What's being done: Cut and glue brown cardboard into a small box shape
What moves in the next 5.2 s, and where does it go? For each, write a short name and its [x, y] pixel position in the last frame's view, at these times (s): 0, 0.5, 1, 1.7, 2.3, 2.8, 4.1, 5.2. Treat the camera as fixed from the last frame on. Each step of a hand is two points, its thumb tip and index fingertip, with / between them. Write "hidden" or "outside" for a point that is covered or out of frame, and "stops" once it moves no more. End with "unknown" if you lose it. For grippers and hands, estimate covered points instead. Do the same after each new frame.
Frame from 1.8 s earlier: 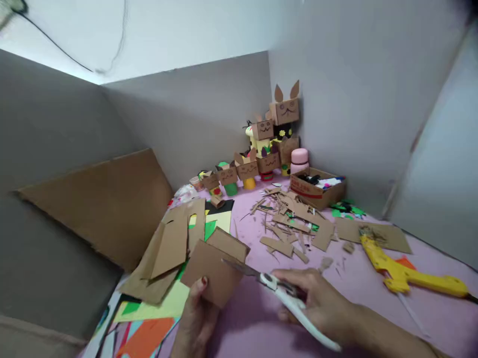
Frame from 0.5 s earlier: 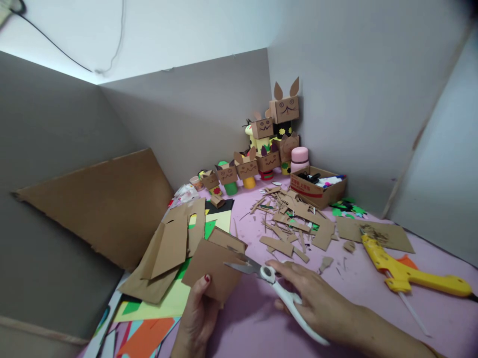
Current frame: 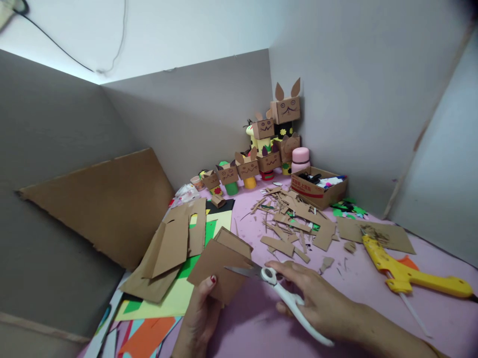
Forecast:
small brown cardboard box: [221, 266] [225, 267] [230, 268] [229, 268] [229, 266] [229, 268] [215, 273] [236, 253]
white-handled scissors: [274, 280] [276, 282] [279, 280] [275, 276] [275, 273] [275, 279] [283, 263] [275, 273]
left hand: [216, 273]/[217, 261] [218, 275]/[215, 255] [223, 276]/[220, 256] [223, 275]/[218, 255] [224, 273]/[218, 254] [223, 273]/[221, 263] [200, 277]/[202, 258] [226, 270]/[228, 268]
right hand: [280, 313]/[264, 272] [281, 315]/[264, 286] [281, 310]/[278, 296] [280, 300]/[272, 285] [289, 292]/[272, 255] [298, 306]/[272, 257] [301, 290]/[277, 238] [301, 271]/[274, 244]

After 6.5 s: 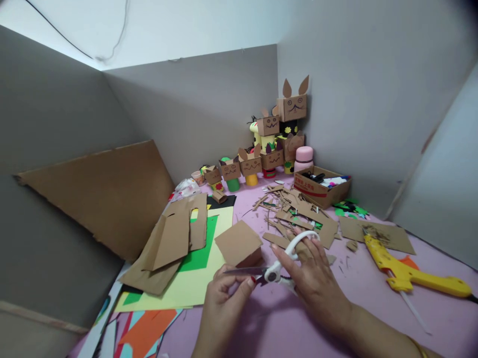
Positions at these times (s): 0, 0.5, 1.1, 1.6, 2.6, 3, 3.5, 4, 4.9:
small brown cardboard box: [240, 248] [240, 248] [240, 248] [240, 248] [234, 260] [223, 255] [228, 257] [237, 268] [214, 254]
white-handled scissors: [275, 272] [287, 258] [296, 245] [290, 250] [293, 254] [280, 267] [282, 269] [290, 259] [284, 268]
left hand: [254, 277]/[260, 283] [232, 268]/[234, 275] [220, 257]/[216, 240] [226, 256]/[216, 245] [227, 263]/[224, 250] [217, 259]/[212, 245] [221, 262]/[221, 254] [226, 269]/[225, 255] [209, 253]/[204, 243]
right hand: [309, 273]/[272, 251] [313, 265]/[290, 235] [286, 261]/[289, 228] [285, 268]/[283, 235] [283, 275]/[277, 241] [288, 295]/[271, 264] [289, 300]/[271, 273] [296, 279]/[279, 274] [288, 298]/[272, 270]

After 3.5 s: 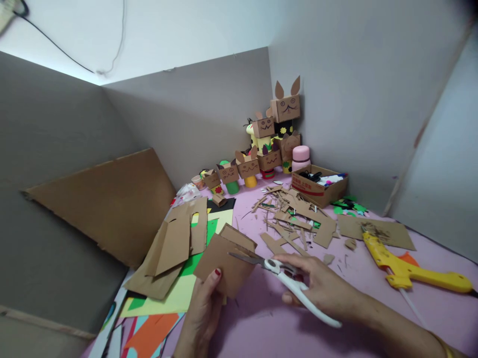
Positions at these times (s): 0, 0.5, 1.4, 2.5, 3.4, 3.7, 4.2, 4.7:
small brown cardboard box: [226, 261] [234, 271] [213, 258] [241, 267] [240, 268] [239, 267] [237, 266] [229, 268]
white-handled scissors: [279, 271] [285, 261] [281, 270] [284, 270] [282, 269] [283, 270] [283, 267] [285, 250]
left hand: [218, 266]/[219, 258] [223, 273]/[224, 259] [207, 258]/[203, 248] [232, 272]/[231, 253] [233, 274]/[232, 256] [234, 273]/[232, 253] [231, 271]/[229, 254] [220, 268]/[220, 256]
right hand: [286, 302]/[268, 275] [290, 280]/[275, 276] [285, 299]/[270, 272] [288, 297]/[280, 284] [288, 299]/[281, 287] [289, 299]/[282, 287] [289, 288]/[270, 256] [295, 272]/[280, 234]

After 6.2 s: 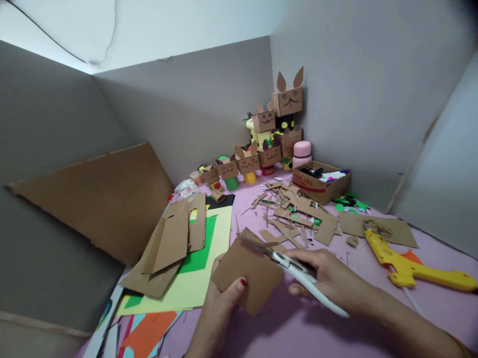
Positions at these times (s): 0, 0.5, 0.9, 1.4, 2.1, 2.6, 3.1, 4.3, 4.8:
small brown cardboard box: [248, 271] [247, 273] [242, 270] [228, 262] [225, 294] [244, 273] [267, 286] [268, 303] [271, 305]
white-handled scissors: [289, 265] [288, 270] [284, 266] [301, 236] [287, 265] [298, 255] [308, 279] [345, 294] [347, 302]
left hand: [243, 276]/[236, 258] [238, 272]/[237, 255] [232, 267]/[232, 251] [218, 259]/[218, 249] [213, 279]/[235, 263] [235, 291]/[224, 244] [254, 308]/[241, 258] unknown
right hand: [288, 295]/[279, 273] [285, 298]/[285, 284] [283, 286]/[276, 282] [298, 233]/[281, 238] [281, 278]/[274, 268] [295, 323]/[279, 245] [292, 312]/[287, 256] [292, 346]/[276, 262] [297, 335]/[285, 258]

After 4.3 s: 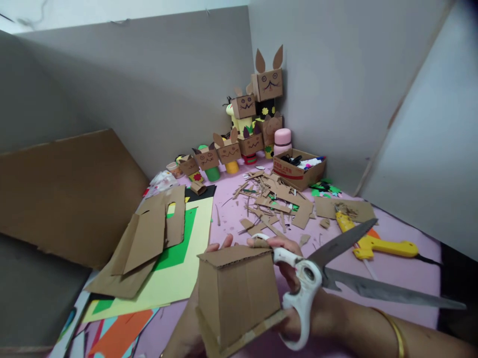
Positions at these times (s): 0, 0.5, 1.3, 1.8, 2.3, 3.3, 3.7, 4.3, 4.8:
small brown cardboard box: [239, 296] [242, 298] [216, 257] [193, 254] [188, 258] [201, 257] [203, 257] [210, 259] [211, 259]
white-handled scissors: [312, 277] [313, 285] [285, 248] [257, 266] [256, 269] [258, 269] [256, 263] [259, 265] [259, 268]
right hand: [260, 336]/[249, 253] [266, 324]/[259, 248] [263, 297]/[258, 244] [254, 303]/[247, 262] [264, 306]/[247, 274] [258, 300]/[257, 287] [258, 287]/[250, 271] [258, 295]/[255, 278] [257, 295]/[257, 283]

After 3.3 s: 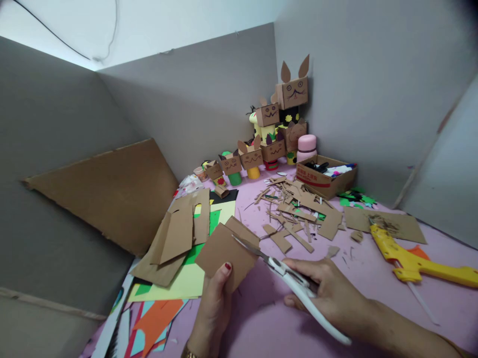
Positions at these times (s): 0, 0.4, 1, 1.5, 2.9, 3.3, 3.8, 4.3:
small brown cardboard box: [228, 254] [230, 255] [237, 257] [237, 257] [224, 255] [220, 252] [228, 252] [235, 254]
left hand: [226, 260]/[220, 244] [230, 261]/[224, 242] [237, 264]/[229, 243] [236, 265]/[230, 243] [221, 265]/[217, 255] [219, 258]/[215, 250] [230, 260]/[230, 250] [236, 260]/[229, 243]
right hand: [285, 303]/[283, 290] [283, 290]/[275, 273] [284, 297]/[281, 281] [283, 298]/[282, 286] [290, 294]/[278, 245] [288, 308]/[273, 252] [286, 298]/[274, 247] [284, 296]/[270, 269]

